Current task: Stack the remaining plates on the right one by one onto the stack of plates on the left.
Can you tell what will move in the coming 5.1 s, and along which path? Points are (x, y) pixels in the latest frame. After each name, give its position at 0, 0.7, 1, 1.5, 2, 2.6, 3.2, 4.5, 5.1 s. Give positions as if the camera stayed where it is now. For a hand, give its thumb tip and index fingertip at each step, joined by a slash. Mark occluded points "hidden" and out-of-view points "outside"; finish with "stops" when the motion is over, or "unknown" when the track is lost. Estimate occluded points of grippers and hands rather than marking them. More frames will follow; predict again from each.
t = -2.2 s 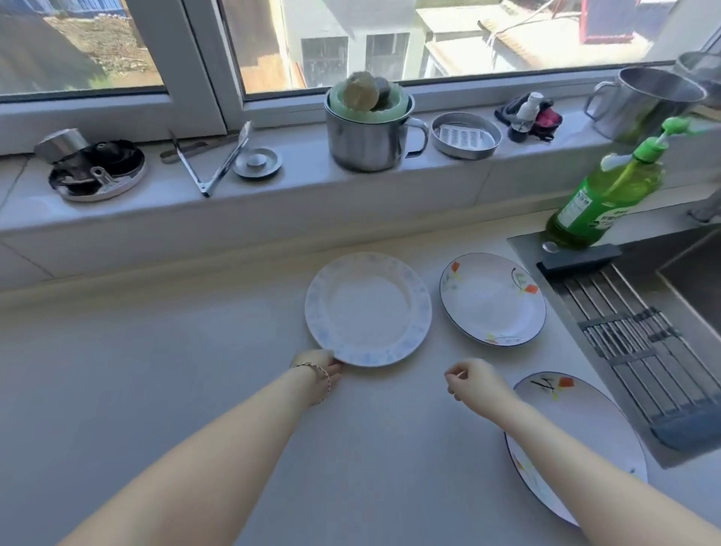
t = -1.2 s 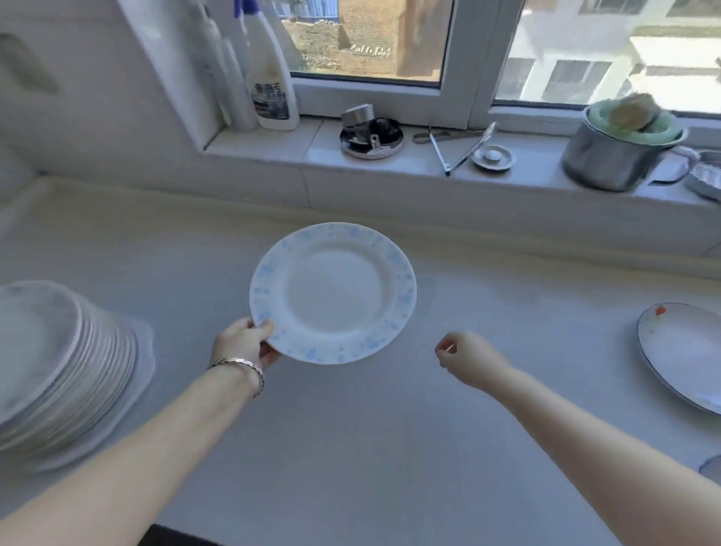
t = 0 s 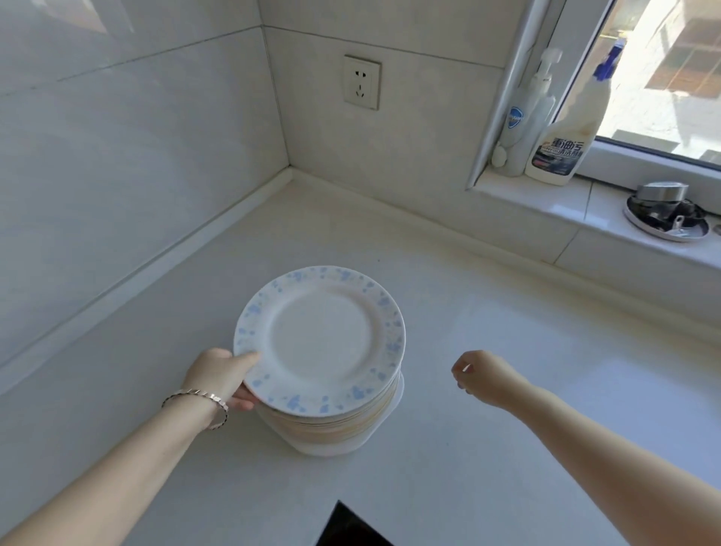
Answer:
dark-rimmed plate with orange flowers: outside outside outside outside outside outside (699, 422) (318, 328) (318, 329)
left hand: (256, 357)/(251, 373) (319, 334)/(303, 348) (513, 395)/(509, 404) outside outside outside (505, 344)/(526, 351) (234, 295)/(242, 292) (519, 349)/(521, 357)
right hand: (459, 370)/(454, 377) (462, 393)/(458, 398) (565, 442)/(558, 447) outside outside outside outside (379, 302)/(394, 306) (605, 435)/(597, 440)

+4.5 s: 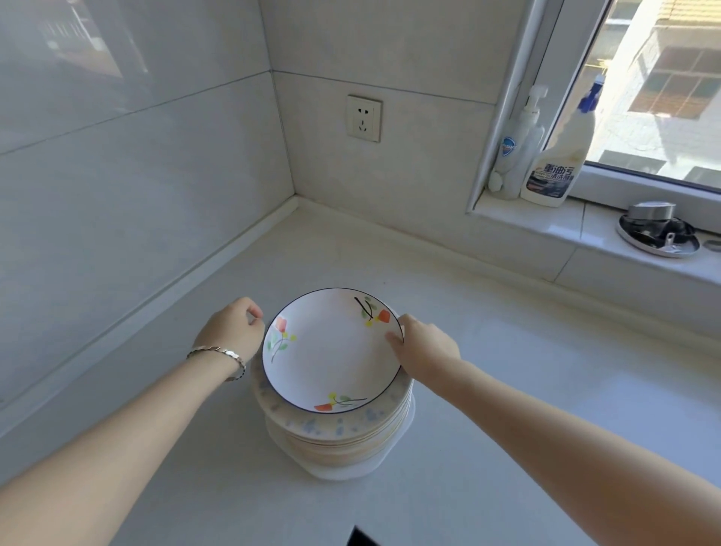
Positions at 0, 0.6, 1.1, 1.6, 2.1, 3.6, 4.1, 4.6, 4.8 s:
dark-rimmed plate with orange flowers: outside outside outside outside outside (347, 346) (338, 345) (338, 339) (338, 339)
left hand: (251, 320)/(259, 317) (527, 366)/(530, 374) outside outside outside (226, 353)/(233, 363) (226, 368)/(234, 376) (262, 454)/(267, 456) (296, 461)/(301, 453)
right hand: (390, 323)/(403, 327) (618, 450)/(610, 456) outside outside outside (404, 324)/(395, 327) (397, 350)/(398, 337) (433, 425)/(429, 436) (408, 426)/(399, 424)

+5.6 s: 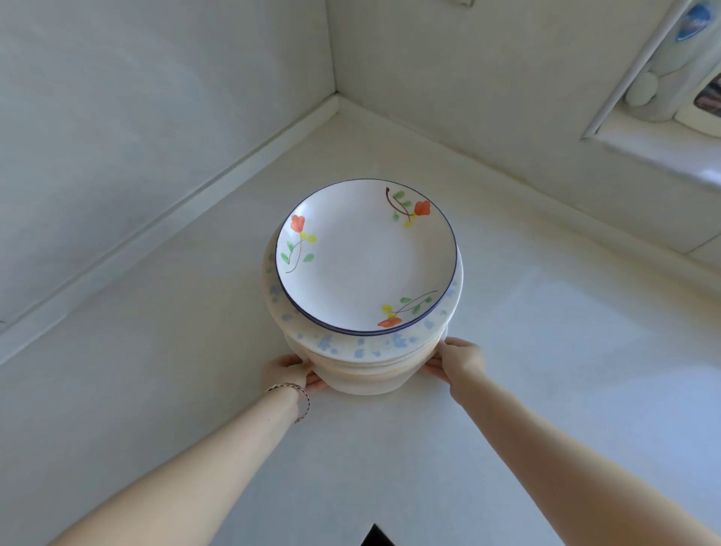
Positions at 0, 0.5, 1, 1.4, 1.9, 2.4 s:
white plate with blue-patterned rim: (364, 281) (342, 145) (334, 94) (336, 95) (334, 86) (334, 86)
dark-rimmed plate with orange flowers: (366, 260) (346, 135) (337, 84) stops
dark-rimmed plate with orange flowers: (366, 254) (346, 134) (338, 79) stops
tall stack of white plates: (365, 343) (348, 208) (341, 156) (342, 157) (339, 152) (339, 152)
left hand: (318, 365)/(318, 359) (310, 245)/(309, 237) (309, 194)/(305, 185) (309, 191)/(308, 184) (256, 118)/(248, 117) (287, 43)/(286, 61)
right hand: (433, 347)/(426, 348) (407, 231)/(402, 224) (394, 178)/(389, 175) (394, 173)/(395, 173) (417, 135)/(419, 139) (377, 65)/(390, 54)

